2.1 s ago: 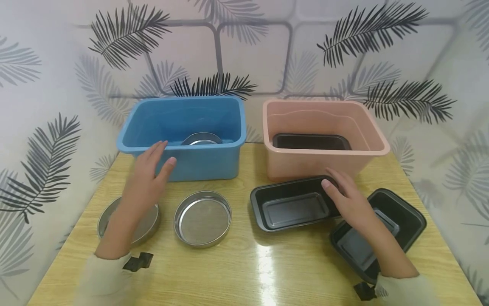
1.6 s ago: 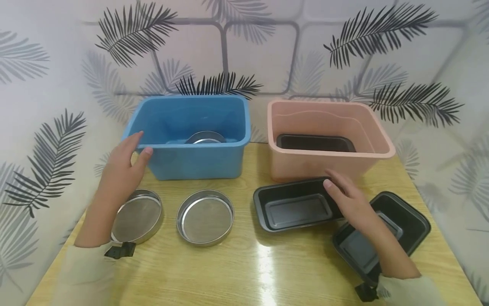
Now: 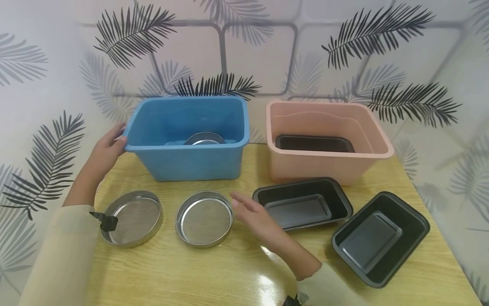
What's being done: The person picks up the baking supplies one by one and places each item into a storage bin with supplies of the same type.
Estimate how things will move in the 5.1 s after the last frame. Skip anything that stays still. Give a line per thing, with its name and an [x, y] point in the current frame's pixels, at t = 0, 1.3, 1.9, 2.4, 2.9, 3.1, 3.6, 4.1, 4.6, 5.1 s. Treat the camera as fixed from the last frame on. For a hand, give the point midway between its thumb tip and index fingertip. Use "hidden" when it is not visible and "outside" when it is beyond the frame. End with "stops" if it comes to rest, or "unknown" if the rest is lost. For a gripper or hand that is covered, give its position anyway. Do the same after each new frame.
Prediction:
round metal sieve: [205, 219] [205, 219] [202, 217] [200, 206] [201, 181] [202, 166] [203, 144] [204, 127] [202, 114] [198, 107]
right hand: [233, 193] [224, 202] [225, 203] [226, 195] [228, 173] [230, 161] [230, 139] [230, 123] [227, 113] [222, 108]

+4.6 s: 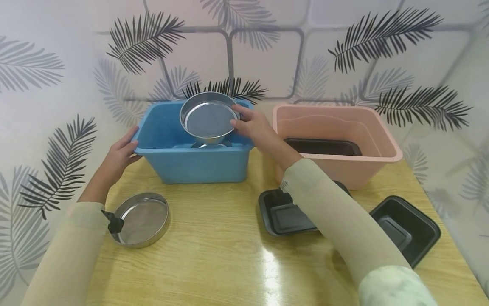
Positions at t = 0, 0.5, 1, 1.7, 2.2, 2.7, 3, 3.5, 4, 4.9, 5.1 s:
round metal sieve: [209, 117] [206, 110] [201, 114] [202, 129] [204, 132] [209, 136] stops
right hand: [234, 116] [228, 111] [222, 109] [217, 119] [217, 125] [219, 126] [219, 121] [208, 115] [191, 141] [167, 199] [166, 204]

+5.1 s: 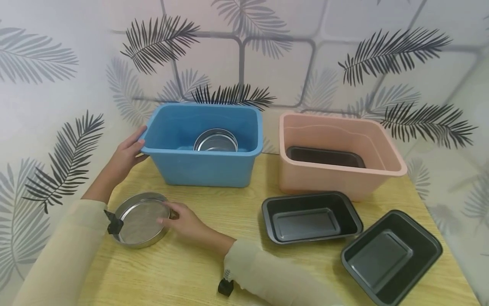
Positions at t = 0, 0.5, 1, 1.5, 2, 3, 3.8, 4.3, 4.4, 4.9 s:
round metal sieve: [142, 220] [142, 221] [150, 220] [159, 218] [174, 217] [189, 205] [202, 157] [208, 135] [209, 132] [216, 115]
right hand: [168, 205] [169, 205] [174, 202] [184, 199] [197, 197] [212, 183] [225, 141] [232, 124] [232, 121] [238, 109]

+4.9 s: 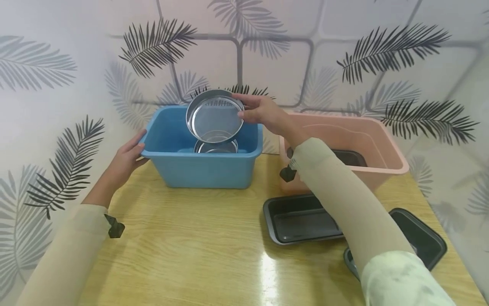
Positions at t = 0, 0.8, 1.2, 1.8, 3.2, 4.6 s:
round metal sieve: [215, 116] [210, 134] [209, 139] stops
left hand: [155, 137] [154, 138] [155, 137] [154, 137] [152, 145] [233, 202]
right hand: [237, 110] [225, 122] [220, 130] [223, 128] [286, 124] [387, 150]

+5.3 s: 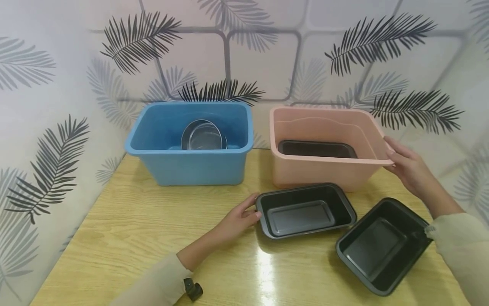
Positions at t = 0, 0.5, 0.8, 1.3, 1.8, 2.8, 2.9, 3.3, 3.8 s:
long black loaf pan: [306, 211] [305, 211] [306, 210] [305, 209] [305, 205] [327, 158] [328, 150] [328, 132] [323, 130]
left hand: [260, 198] [266, 198] [269, 199] [266, 199] [263, 193] [274, 145] [275, 138] [279, 122] [282, 118]

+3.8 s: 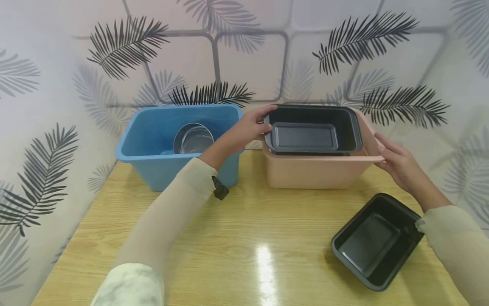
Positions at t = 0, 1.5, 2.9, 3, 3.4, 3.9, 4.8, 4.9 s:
long black loaf pan: [313, 129] [313, 139] [311, 149] stops
left hand: [273, 119] [290, 123] [293, 121] [294, 121] [298, 130] [300, 158] [331, 225] [333, 229]

